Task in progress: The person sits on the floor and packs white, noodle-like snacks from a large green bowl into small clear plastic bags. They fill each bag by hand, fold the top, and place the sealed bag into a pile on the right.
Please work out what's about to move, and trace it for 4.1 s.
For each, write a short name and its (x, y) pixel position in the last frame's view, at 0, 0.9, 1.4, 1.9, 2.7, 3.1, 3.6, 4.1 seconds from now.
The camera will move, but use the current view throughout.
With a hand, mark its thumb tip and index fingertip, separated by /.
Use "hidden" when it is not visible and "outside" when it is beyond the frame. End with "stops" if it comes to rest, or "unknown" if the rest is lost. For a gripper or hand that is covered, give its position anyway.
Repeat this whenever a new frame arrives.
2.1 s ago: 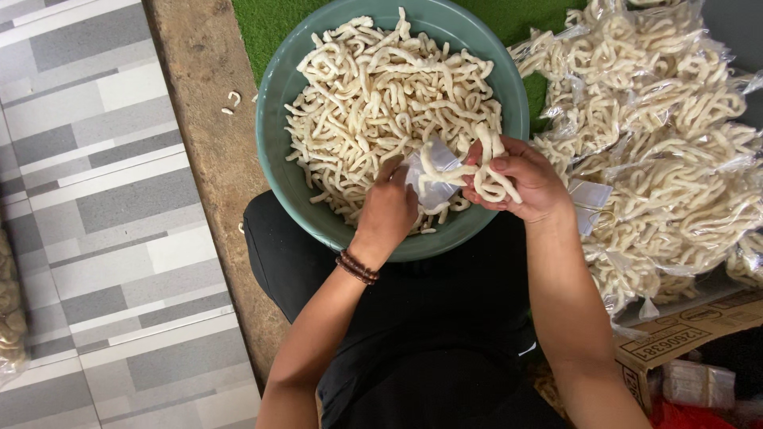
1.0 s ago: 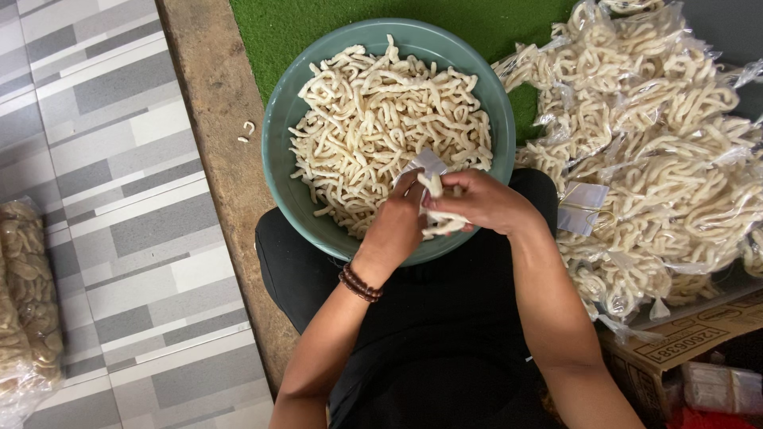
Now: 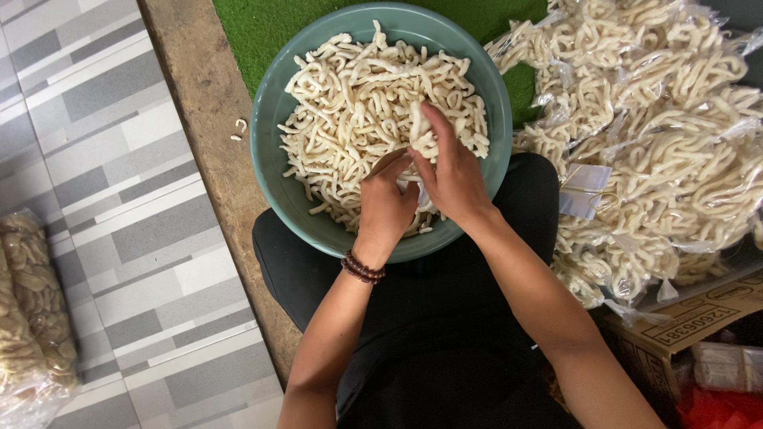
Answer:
small clear plastic bag: (410, 186) (416, 188) (411, 191) (405, 212) (391, 213) (396, 215) (404, 210) (416, 217)
handful of white noodle-like snacks: (422, 137) (428, 164) (421, 170) (414, 183) (393, 211) (396, 214) (418, 214) (416, 217)
left hand: (410, 187)/(409, 160) (403, 182)/(414, 149) (402, 187)/(399, 158) (388, 209)/(397, 183) (386, 229)/(396, 217) (378, 223)/(376, 218) (391, 216)/(391, 195) (412, 230)/(413, 195)
right hand: (411, 149)/(430, 106) (418, 183)/(418, 169) (410, 188)/(413, 177) (397, 194)/(404, 190) (401, 201)/(404, 185) (407, 197)/(411, 189) (418, 234)/(407, 202) (413, 228)/(415, 204)

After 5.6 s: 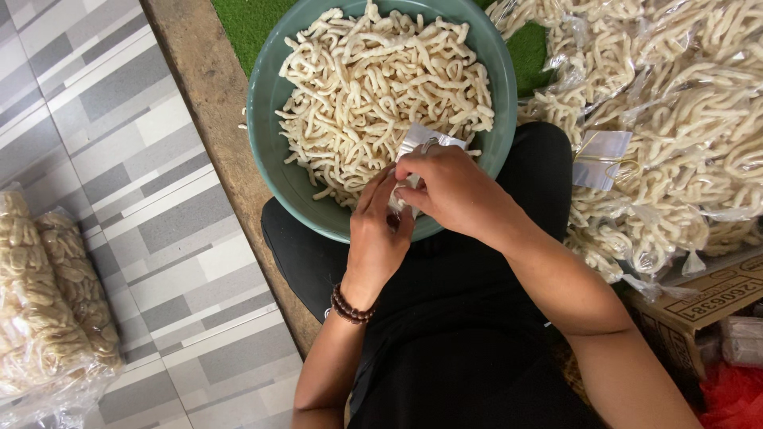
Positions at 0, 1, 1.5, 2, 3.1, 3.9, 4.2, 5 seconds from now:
small clear plastic bag: (402, 200) (379, 193) (396, 193) (397, 193) (362, 195) (387, 194) (407, 206) (413, 206)
small bunch of white noodle-like snacks: hidden (464, 146) (412, 170) (401, 188) hidden hidden hidden hidden
left hand: (406, 209)/(397, 173) (378, 208)/(364, 174) (403, 209)/(389, 174) (406, 214)/(394, 171) (338, 203)/(349, 181) (391, 212)/(383, 178) (413, 222)/(411, 184) (387, 182)/(382, 143)
right hand: (397, 190)/(402, 178) (473, 158)/(482, 153) (409, 191)/(405, 151) (394, 204)/(406, 177) (445, 188)/(443, 189) (448, 230)/(464, 233) (430, 218)/(445, 219) (415, 191)/(406, 191)

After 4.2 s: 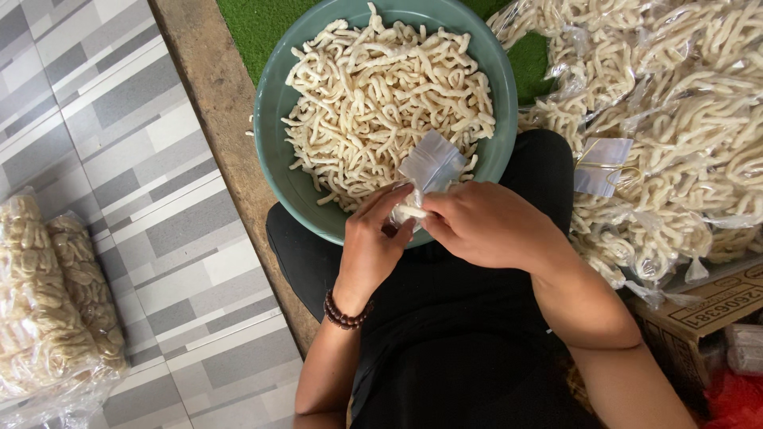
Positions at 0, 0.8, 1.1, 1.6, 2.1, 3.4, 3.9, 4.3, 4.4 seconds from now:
small clear plastic bag: (405, 207) (411, 208) (421, 200) (425, 200) (425, 201) (439, 194) (417, 241) (434, 191) (438, 188)
left hand: (411, 223)/(409, 186) (386, 183)/(382, 146) (398, 205)/(408, 174) (416, 197)/(419, 187) (420, 201)/(424, 190) (425, 201)/(417, 183) (425, 193)/(424, 185) (416, 185)/(426, 175) (419, 181)/(428, 171)
right hand: (427, 219)/(442, 221) (413, 193)/(405, 194) (420, 182)/(406, 179) (439, 196)/(424, 179) (427, 175)/(430, 179) (436, 187)/(428, 178) (435, 179)/(446, 182) (433, 203)/(439, 194) (432, 204)/(435, 195)

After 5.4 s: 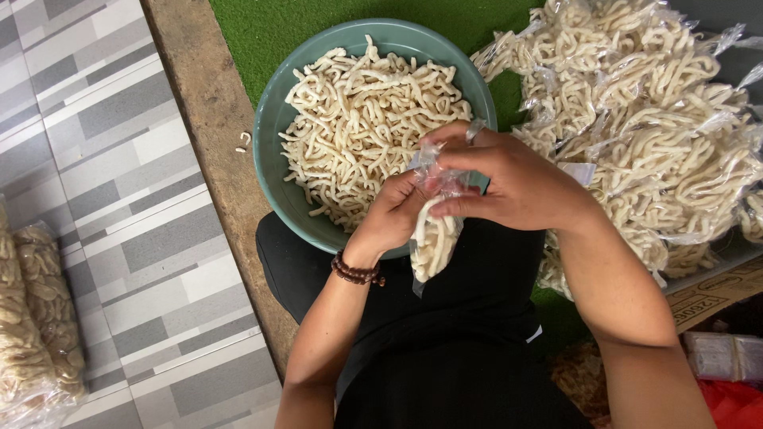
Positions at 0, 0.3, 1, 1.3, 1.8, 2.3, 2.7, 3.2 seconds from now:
small clear plastic bag: (435, 224) (438, 231) (449, 254) (449, 255) (441, 250) (449, 250) (438, 252) (430, 265)
left hand: (435, 185)/(452, 181) (450, 206)/(471, 222) (453, 210)/(464, 222) (466, 222)/(469, 241) (440, 224)/(446, 245) (455, 242)/(465, 244) (435, 238)/(438, 260) (421, 242)/(429, 269)
right hand: (430, 197)/(435, 185) (422, 167)/(448, 185) (439, 185)/(432, 156) (475, 159)/(475, 191) (509, 184)/(476, 166) (476, 219)/(461, 240) (599, 181)/(585, 183) (538, 201)/(531, 210)

